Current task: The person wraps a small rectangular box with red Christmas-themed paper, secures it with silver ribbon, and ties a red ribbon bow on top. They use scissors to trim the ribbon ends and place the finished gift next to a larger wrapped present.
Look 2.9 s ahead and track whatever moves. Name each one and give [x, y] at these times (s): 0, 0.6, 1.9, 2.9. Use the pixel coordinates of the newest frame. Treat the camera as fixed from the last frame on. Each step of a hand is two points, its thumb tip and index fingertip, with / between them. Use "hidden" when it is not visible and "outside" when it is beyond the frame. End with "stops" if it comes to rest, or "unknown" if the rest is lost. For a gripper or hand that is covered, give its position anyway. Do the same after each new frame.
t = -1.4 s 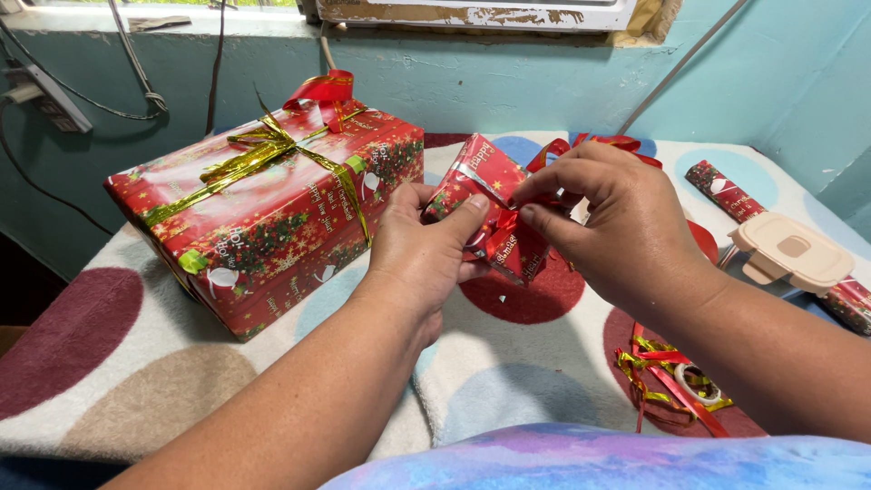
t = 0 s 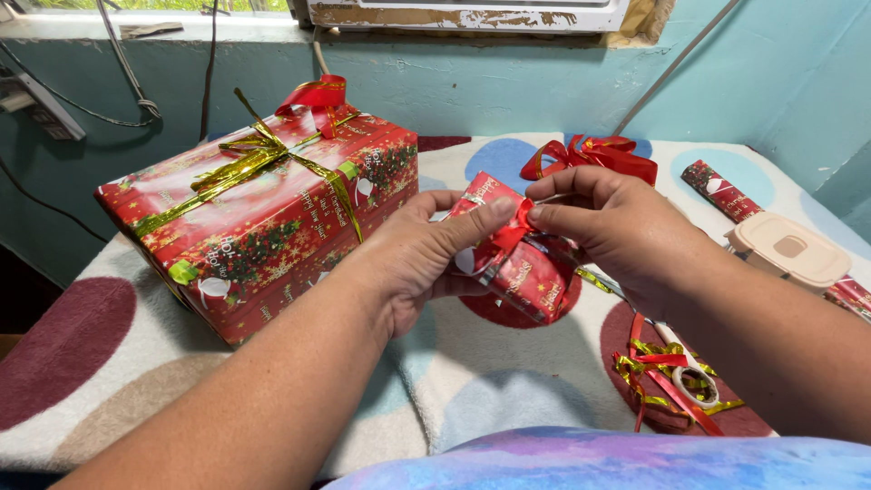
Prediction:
small red wrapped gift box: [514, 248] [473, 199] [490, 158] [478, 173]
large red present with gold ribbon: [264, 211] [264, 211] [350, 225] [314, 234]
left hand: [500, 207]/[478, 209] [375, 142]/[342, 101] [299, 239]/[291, 246] [265, 236]/[273, 216]
right hand: [537, 211]/[529, 197] [505, 182]/[488, 191] [519, 160]/[493, 157] [501, 153]/[489, 164]

